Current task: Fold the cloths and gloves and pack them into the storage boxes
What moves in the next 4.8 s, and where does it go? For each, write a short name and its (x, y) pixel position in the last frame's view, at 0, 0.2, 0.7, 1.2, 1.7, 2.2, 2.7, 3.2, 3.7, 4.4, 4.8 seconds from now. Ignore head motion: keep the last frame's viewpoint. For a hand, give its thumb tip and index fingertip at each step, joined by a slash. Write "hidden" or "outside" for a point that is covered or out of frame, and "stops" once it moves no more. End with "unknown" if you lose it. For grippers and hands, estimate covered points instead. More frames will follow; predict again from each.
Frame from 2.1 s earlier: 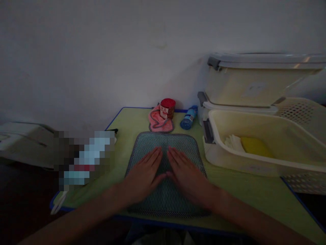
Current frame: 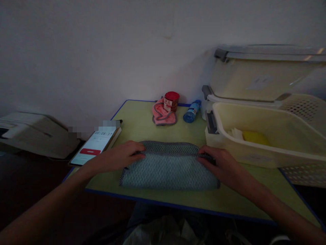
blue-green woven cloth with checkered trim: (170, 167) (168, 162) (166, 163) (166, 163) (164, 163) (166, 163) (168, 164) (167, 163) (167, 164) (164, 159) (164, 159)
left hand: (145, 154)/(140, 162) (147, 144)/(144, 147) (149, 141)/(146, 146) (147, 143)/(146, 147) (147, 140)/(146, 144) (148, 138)/(148, 143) (146, 144)/(146, 140) (143, 139)/(142, 143) (146, 139)/(146, 141) (138, 134)/(139, 137) (138, 134)/(139, 137)
right hand: (199, 157)/(196, 160) (194, 147)/(193, 151) (192, 146)/(190, 146) (195, 148)/(189, 146) (193, 146)/(186, 142) (191, 147)/(187, 146) (194, 148)/(188, 145) (195, 148)/(188, 145) (194, 149)/(188, 145) (191, 147)/(193, 145) (191, 147)/(194, 147)

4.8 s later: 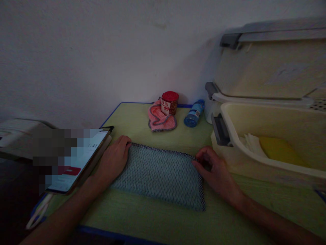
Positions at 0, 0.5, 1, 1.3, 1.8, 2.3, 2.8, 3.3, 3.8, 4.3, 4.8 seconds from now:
blue-green woven cloth with checkered trim: (160, 174) (158, 169) (156, 150) (165, 150) (164, 159) (164, 159) (164, 159) (164, 159) (164, 155) (159, 162) (161, 192)
left hand: (129, 143)/(131, 146) (125, 139)/(128, 140) (108, 134)/(113, 131) (125, 150)/(131, 152) (140, 159)/(151, 160) (173, 165)/(173, 144) (155, 145)/(152, 129) (154, 144)/(151, 130) (153, 145)/(152, 132) (151, 149)/(148, 137) (158, 147)/(157, 134)
right hand: (195, 160)/(197, 160) (196, 158)/(191, 149) (207, 163)/(199, 164) (207, 166)/(198, 171) (198, 167)/(179, 161) (176, 166)/(174, 147) (176, 167)/(173, 148) (184, 170)/(182, 158) (185, 174)/(186, 173) (180, 177)/(174, 164) (183, 185)/(183, 191)

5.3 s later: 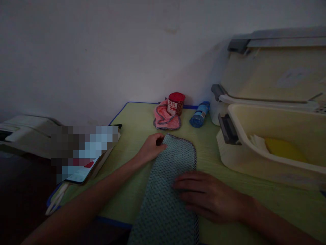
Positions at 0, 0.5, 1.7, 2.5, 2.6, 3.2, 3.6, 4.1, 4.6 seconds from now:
blue-green woven cloth with checkered trim: (168, 187) (172, 171) (178, 162) (179, 164) (179, 164) (180, 170) stops
left hand: (166, 145)/(167, 142) (165, 136)/(166, 125) (173, 131)/(171, 135) (173, 146)/(177, 146) (174, 147)/(179, 146) (159, 179)/(176, 172) (158, 184)/(164, 182) (165, 192)/(166, 189) (165, 191)/(167, 189)
right hand: (186, 203)/(178, 198) (184, 184)/(177, 172) (178, 184)/(168, 172) (163, 187)/(158, 164) (163, 195)/(157, 167) (204, 210)/(192, 202) (205, 206)/(192, 203) (209, 202)/(199, 201) (212, 192)/(198, 187)

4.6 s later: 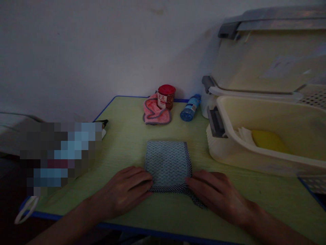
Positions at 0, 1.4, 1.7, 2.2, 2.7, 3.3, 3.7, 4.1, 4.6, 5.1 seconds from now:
left hand: (151, 188)/(153, 186) (141, 188)/(147, 191) (142, 189)/(148, 195) (174, 194)/(174, 193) (183, 192)/(181, 183) (180, 172)/(174, 176) (180, 167)/(174, 169) (177, 161)/(171, 161) (177, 159)/(171, 159) (180, 184)/(178, 178)
right hand: (197, 186)/(185, 181) (194, 187)/(188, 187) (192, 190)/(187, 191) (194, 193)/(187, 195) (195, 197)/(187, 190) (193, 189)/(188, 192) (190, 189)/(184, 191) (185, 182)/(183, 185) (182, 181)/(180, 182) (182, 179)/(184, 186)

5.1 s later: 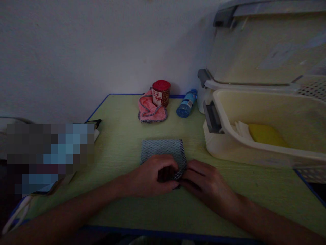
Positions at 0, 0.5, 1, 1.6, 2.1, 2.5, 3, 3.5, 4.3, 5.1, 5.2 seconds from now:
blue-green woven cloth with checkered trim: (162, 162) (163, 162) (163, 162) (165, 164) (170, 169) (171, 170) (170, 167) (169, 166) (176, 154) (180, 196) (176, 181)
left hand: (177, 182)/(175, 176) (177, 177)/(181, 180) (177, 178)/(180, 175) (179, 182)/(184, 155) (182, 188)/(177, 149) (176, 188)/(173, 147) (176, 183)/(173, 149) (178, 208)/(179, 171) (166, 161)/(168, 160) (166, 155)/(167, 159) (161, 149)/(163, 145)
right hand: (180, 177)/(182, 183) (187, 175)/(185, 183) (191, 179)/(185, 186) (189, 188)/(184, 188) (176, 182)/(174, 151) (178, 184)/(174, 153) (191, 191)/(185, 194) (196, 185)/(185, 186) (194, 169)/(192, 157) (195, 162)/(195, 169) (190, 157)/(189, 155)

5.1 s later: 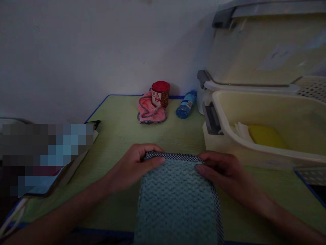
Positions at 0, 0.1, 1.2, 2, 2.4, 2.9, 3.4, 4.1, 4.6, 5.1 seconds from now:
blue-green woven cloth with checkered trim: (178, 199) (175, 183) (175, 176) (176, 172) (176, 169) (175, 169) (176, 172) (174, 171) stops
left hand: (165, 157)/(166, 161) (160, 150)/(162, 147) (166, 185)/(176, 165) (161, 190)/(168, 179) (146, 178)/(164, 177) (159, 166)/(155, 171) (159, 166)/(149, 175) (161, 157)/(158, 156) (160, 154)/(159, 148) (173, 180)/(176, 155)
right hand: (194, 164)/(194, 171) (190, 158)/(188, 157) (190, 206)/(177, 174) (204, 188)/(183, 177) (211, 185)/(189, 179) (193, 170)/(195, 176) (194, 165)/(198, 176) (191, 161)/(187, 158) (194, 159)/(188, 156) (187, 176)/(175, 162)

